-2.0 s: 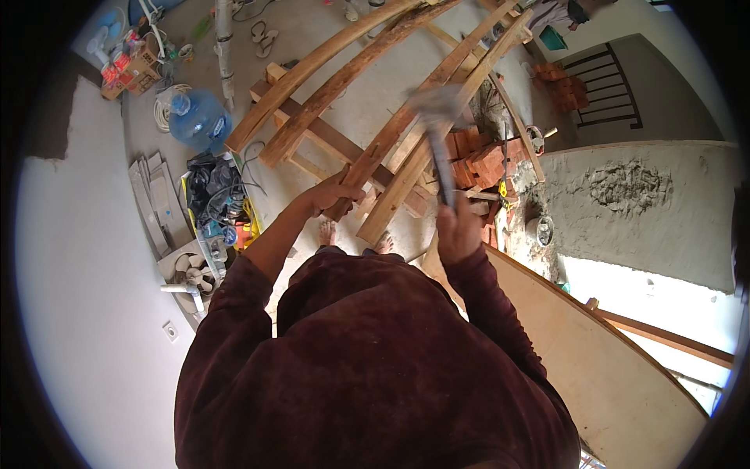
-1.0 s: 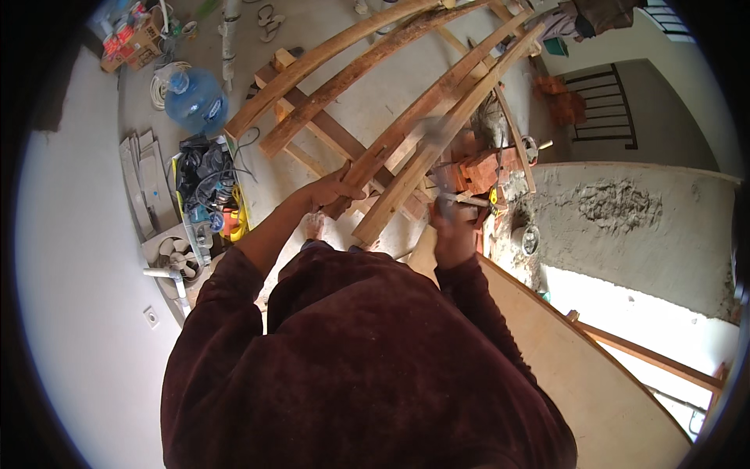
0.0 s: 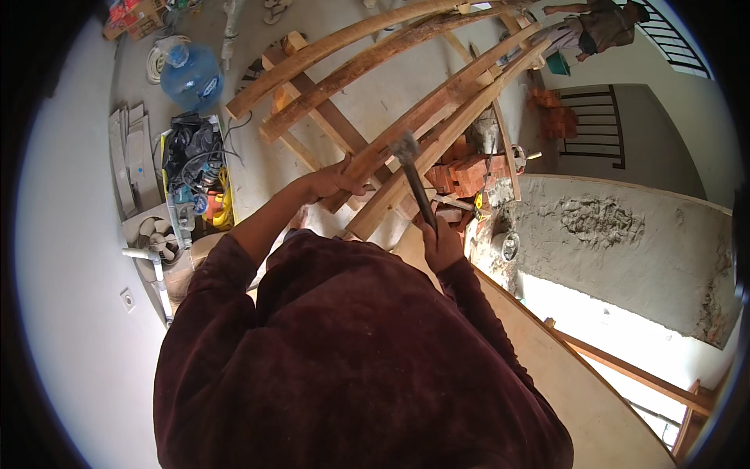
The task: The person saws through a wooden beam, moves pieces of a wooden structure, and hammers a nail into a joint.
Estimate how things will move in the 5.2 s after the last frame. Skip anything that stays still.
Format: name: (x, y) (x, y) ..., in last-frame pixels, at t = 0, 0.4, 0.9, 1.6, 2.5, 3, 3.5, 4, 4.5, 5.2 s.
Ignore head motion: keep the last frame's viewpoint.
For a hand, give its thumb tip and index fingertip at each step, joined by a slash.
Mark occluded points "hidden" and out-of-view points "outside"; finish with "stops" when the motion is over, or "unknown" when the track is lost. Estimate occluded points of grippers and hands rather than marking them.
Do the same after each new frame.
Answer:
metal hatchet with dark handle: (414, 178) (579, 211) (559, 212) (465, 150) (432, 153) (428, 174) (435, 168) (430, 164) (433, 163) (608, 270)
left hand: (365, 192)/(348, 157) (357, 190)/(340, 155) (359, 191)/(344, 155) (363, 200)/(346, 161) (357, 196)/(344, 160) (357, 194)/(349, 159) (358, 191)/(350, 158) (356, 189)/(355, 164) (354, 200)/(344, 163) (350, 195)/(346, 164)
right hand: (428, 226)/(431, 229) (504, 223)/(483, 206) (491, 218)/(485, 200) (464, 212)/(457, 217) (435, 215)/(432, 208) (432, 231)/(431, 233) (436, 222)/(435, 226) (436, 220)/(436, 226) (436, 223)/(435, 219) (522, 238)/(499, 213)

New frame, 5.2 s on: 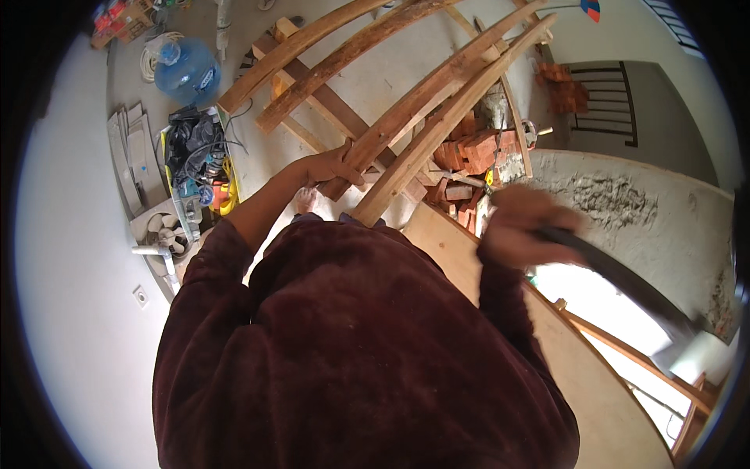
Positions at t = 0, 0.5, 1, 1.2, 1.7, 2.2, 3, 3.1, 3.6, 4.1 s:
metal hatchet with dark handle: (627, 281) (589, 260) (498, 174) (474, 136) (527, 166) (549, 175) (486, 178) (494, 167) (547, 126) (587, 60)
small metal nail: hidden hidden hidden hidden hidden hidden hidden hidden (531, 16) outside
left hand: (364, 181)/(360, 148) (366, 180)/(368, 153) (366, 179)/(359, 140) (364, 183)/(353, 138) (365, 181)/(355, 139) (393, 170)/(386, 131) (503, 105)/(503, 104) (505, 66)/(502, 67) (530, 13)/(528, 12) outside
right hand: (541, 239)/(519, 210) (524, 244)/(505, 218) (452, 218)/(458, 211) (467, 206)/(462, 210) (458, 215)/(457, 210) (525, 205)/(508, 216) (480, 201)/(476, 209) (486, 193)/(481, 199) (539, 144)/(538, 149) (586, 75)/(575, 76)

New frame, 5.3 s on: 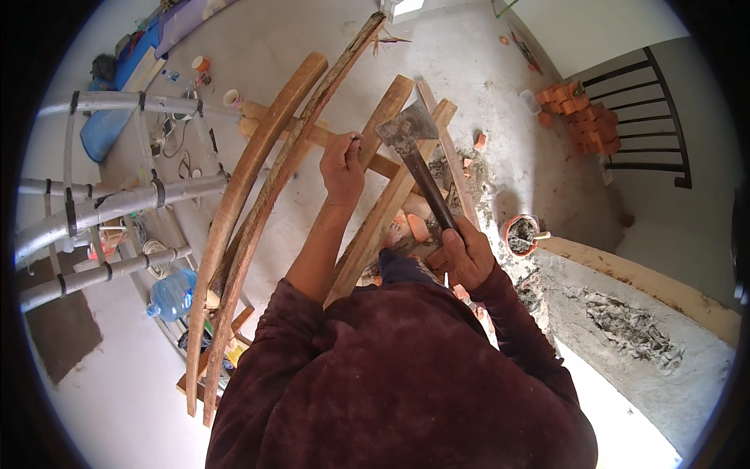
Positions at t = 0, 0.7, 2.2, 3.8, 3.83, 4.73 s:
metal hatchet with dark handle: (422, 172) (398, 165) (409, 157) (420, 145) (423, 126) (408, 163)
left hand: (354, 140)/(358, 138) (359, 144)/(359, 141) (342, 192)/(335, 212) (327, 186)/(328, 204) (327, 189)/(328, 206) (324, 192)/(319, 200)
right hand: (447, 233)/(441, 233) (432, 207)/(440, 204) (443, 204)/(449, 200) (447, 197)/(451, 198) (454, 192)/(455, 189) (452, 203)/(453, 196)

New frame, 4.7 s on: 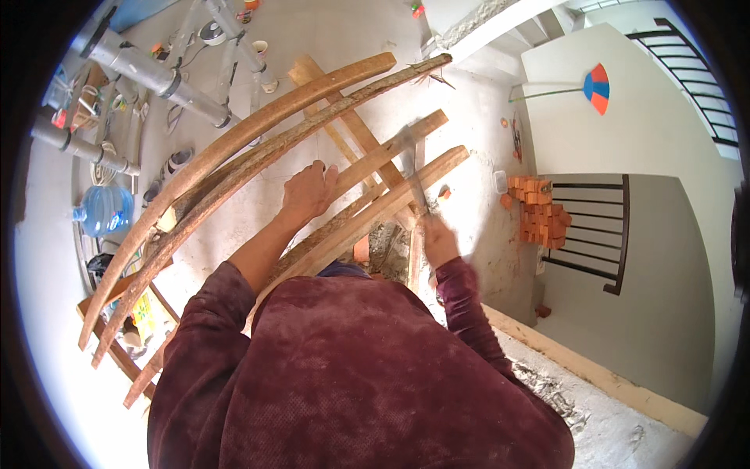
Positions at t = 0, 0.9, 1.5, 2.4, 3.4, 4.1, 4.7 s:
metal hatchet with dark handle: (415, 178) (671, 281) (587, 237) (656, 190) (634, 170) (415, 185) (381, 205)
left hand: (328, 170)/(313, 177) (321, 173)/(308, 175) (324, 173)/(311, 171) (314, 176)/(303, 171) (318, 174)/(309, 166) (324, 173)/(314, 164) (326, 185)/(320, 162)
right hand: (440, 222)/(438, 219) (618, 238)/(580, 207) (502, 219)/(487, 206) (543, 194)/(512, 190) (504, 201)/(501, 188) (424, 220)/(427, 232) (364, 238)/(362, 242)

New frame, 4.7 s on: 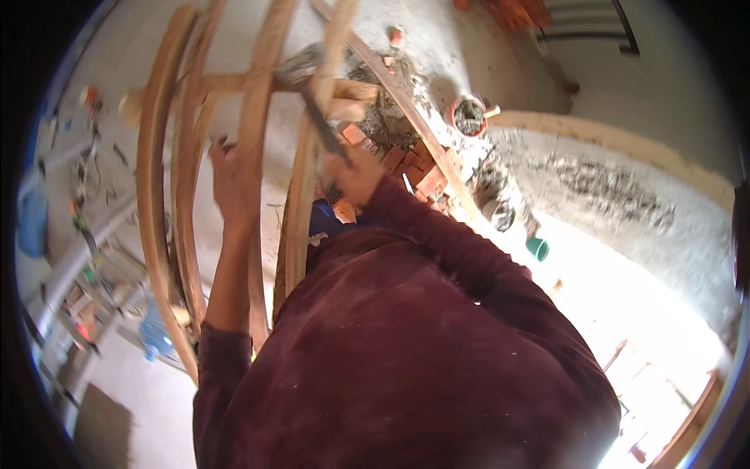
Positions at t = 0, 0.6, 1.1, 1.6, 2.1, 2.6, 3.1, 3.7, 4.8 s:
metal hatchet with dark handle: (316, 115) (237, 175) (264, 168) (265, 160) (288, 135) (279, 125) stops
yellow-handled hand saw: hidden (408, 233) (408, 233) (428, 211) (506, 67) outside (304, 2) outside outside
left hand: (248, 149)/(228, 135) (274, 147)/(217, 105) (312, 143)/(225, 116) (286, 140)/(273, 145) (302, 136)/(277, 141) (458, 41)/(421, 34) outside (191, 25)/(178, 50) outside
right hand: (326, 162)/(331, 162) (350, 179)/(347, 176) (393, 203)/(395, 203) (415, 178)/(414, 179) (568, 55)/(567, 44) unknown

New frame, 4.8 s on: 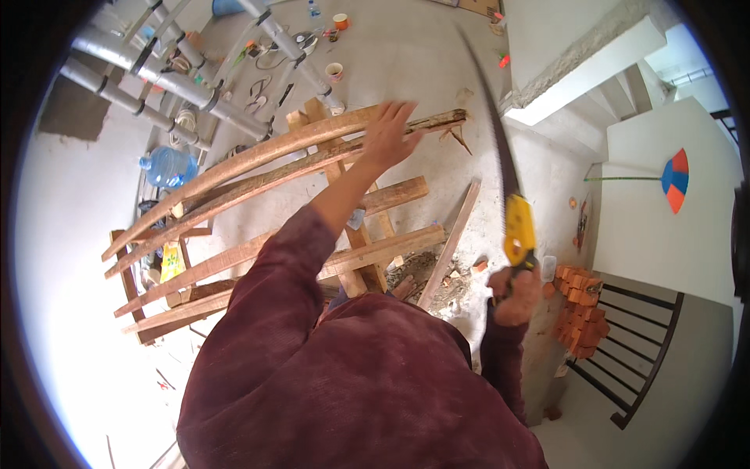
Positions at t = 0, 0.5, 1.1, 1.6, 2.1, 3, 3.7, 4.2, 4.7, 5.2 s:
yellow-handled hand saw: (512, 193) (518, 280) (518, 174) (345, 118) (431, 123) (433, 198) (447, 219) (450, 225) (452, 218) (431, 156)
long strip of bark: (451, 131) (444, 76) (209, 368) outside (311, 422) hidden hidden hidden hidden hidden
left hand: (426, 130)/(407, 102) (452, 81)/(439, 89) unknown
right hand: (523, 270)/(512, 253) (528, 316)/(515, 316) (547, 236)/(526, 244) (464, 147)/(425, 143) (515, 180)/(476, 163) (453, 257)/(449, 244) (468, 279)/(462, 262) (476, 281)/(466, 268) (476, 280)/(468, 265) (449, 210)/(449, 202)

